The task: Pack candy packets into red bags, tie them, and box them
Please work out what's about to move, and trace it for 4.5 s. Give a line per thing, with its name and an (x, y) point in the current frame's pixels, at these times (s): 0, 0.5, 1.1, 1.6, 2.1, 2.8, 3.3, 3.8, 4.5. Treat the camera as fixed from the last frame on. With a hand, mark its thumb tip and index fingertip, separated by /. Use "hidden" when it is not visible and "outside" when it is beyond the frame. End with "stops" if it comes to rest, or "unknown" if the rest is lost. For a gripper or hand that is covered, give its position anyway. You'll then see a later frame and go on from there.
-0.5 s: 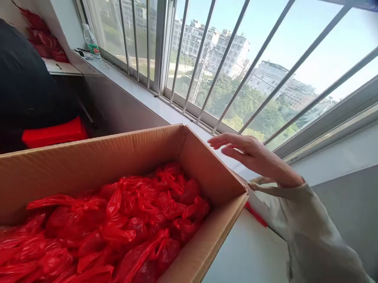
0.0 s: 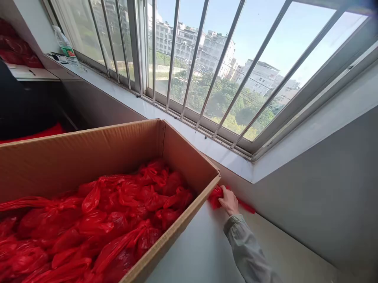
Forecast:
red plastic bag: (217, 197) outside outside outside outside outside outside outside outside
right hand: (223, 200)/(219, 192) outside outside outside outside outside outside outside outside

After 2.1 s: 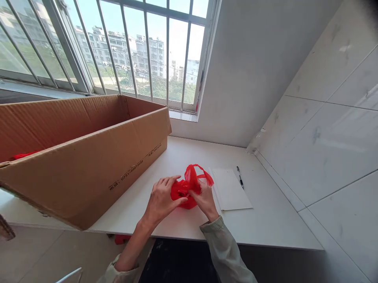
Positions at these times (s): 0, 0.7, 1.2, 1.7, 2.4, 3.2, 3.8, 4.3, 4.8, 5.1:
red plastic bag: (187, 192) (184, 193) (191, 197) (191, 198) (193, 193) (194, 193) (193, 197) (192, 202) (190, 204) (190, 201)
bunch of red candy packets: hidden (182, 197) (187, 198) (181, 199) (182, 191) (183, 192) (186, 198) (188, 202) (185, 200) (185, 198)
left hand: (181, 195)/(180, 180) (139, 187)/(139, 178) (167, 204)/(174, 208) (165, 203)/(176, 193) (173, 206)/(178, 211) (185, 193)/(185, 188) (176, 190)/(179, 191) (181, 198)/(186, 201) (177, 199)/(182, 203) (173, 198)/(180, 196)
right hand: (190, 190)/(191, 185) (211, 184)/(215, 179) (204, 191)/(198, 193) (195, 195)/(191, 196) (193, 184)/(193, 187) (191, 185)/(188, 182) (196, 194)/(190, 197) (199, 204)/(187, 197) (196, 205)/(188, 208) (194, 206)/(185, 198)

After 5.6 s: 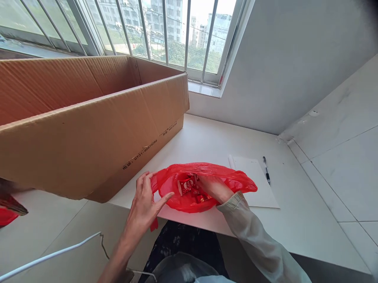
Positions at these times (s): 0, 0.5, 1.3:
left hand: (170, 188)/(158, 173) (162, 181)/(156, 178) (160, 185)/(159, 192)
right hand: (197, 179)/(188, 179) (198, 181)/(192, 188) (195, 176)/(187, 175)

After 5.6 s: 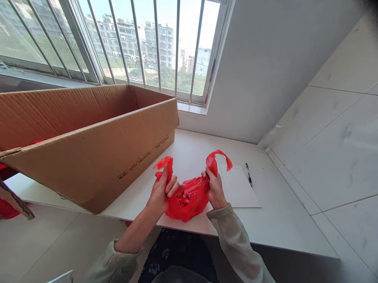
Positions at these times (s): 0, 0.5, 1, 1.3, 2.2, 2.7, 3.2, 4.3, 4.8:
red plastic bag: (187, 198) (194, 203) (193, 211) (193, 209) (189, 208) (198, 207) (193, 197) (187, 198) (192, 202)
bunch of red candy packets: (184, 198) (187, 206) (191, 216) (190, 215) hidden hidden (196, 196) hidden hidden
left hand: (174, 168)/(168, 185) (206, 209)/(198, 195) (201, 180)/(200, 195) (200, 180)/(205, 193) (202, 204)/(198, 197) (203, 196)/(201, 189) (181, 174)/(183, 179) (172, 192)/(172, 184) (186, 175)/(179, 184)
right hand: (206, 165)/(208, 174) (194, 186)/(198, 195) (203, 192)/(192, 178) (199, 188)/(197, 191) (206, 220)/(201, 220) (219, 168)/(218, 164) (206, 210)/(203, 183) (197, 194)/(194, 185) (206, 179)/(207, 184)

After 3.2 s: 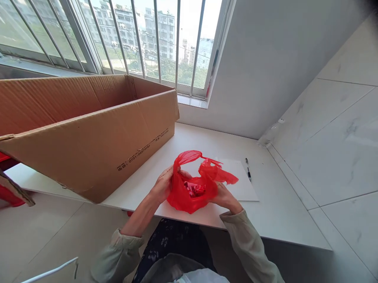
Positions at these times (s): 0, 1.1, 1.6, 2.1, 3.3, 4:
red plastic bag: (191, 189) (185, 190) (190, 195) (189, 202) (198, 203) (197, 204)
left hand: (179, 167)/(182, 172) (171, 184)/(171, 177) (185, 168)/(178, 176) (199, 198)/(197, 200) (198, 207)/(198, 204) (192, 188)/(196, 196)
right hand: (203, 202)/(202, 176) (196, 187)/(193, 178) (205, 172)/(205, 177) (186, 201)/(182, 199) (207, 183)/(196, 181) (205, 188)/(198, 189)

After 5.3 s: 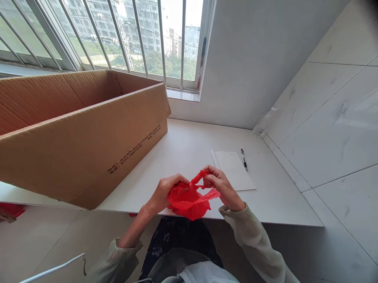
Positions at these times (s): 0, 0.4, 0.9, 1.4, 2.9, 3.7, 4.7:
red plastic bag: (189, 200) (188, 197) (187, 203) (185, 186) (192, 199) (179, 203) (169, 199)
left hand: (183, 187)/(188, 187) (179, 180)/(186, 180) (186, 189)/(185, 199) (179, 178)/(175, 195) (189, 187)/(180, 184) (182, 187)/(185, 188) (160, 192)/(153, 198)
right hand: (205, 176)/(203, 178) (206, 178)/(210, 185) (206, 173)/(206, 179) (203, 161)/(207, 168) (203, 205)/(195, 207) (182, 183)/(176, 183) (187, 178)/(184, 184)

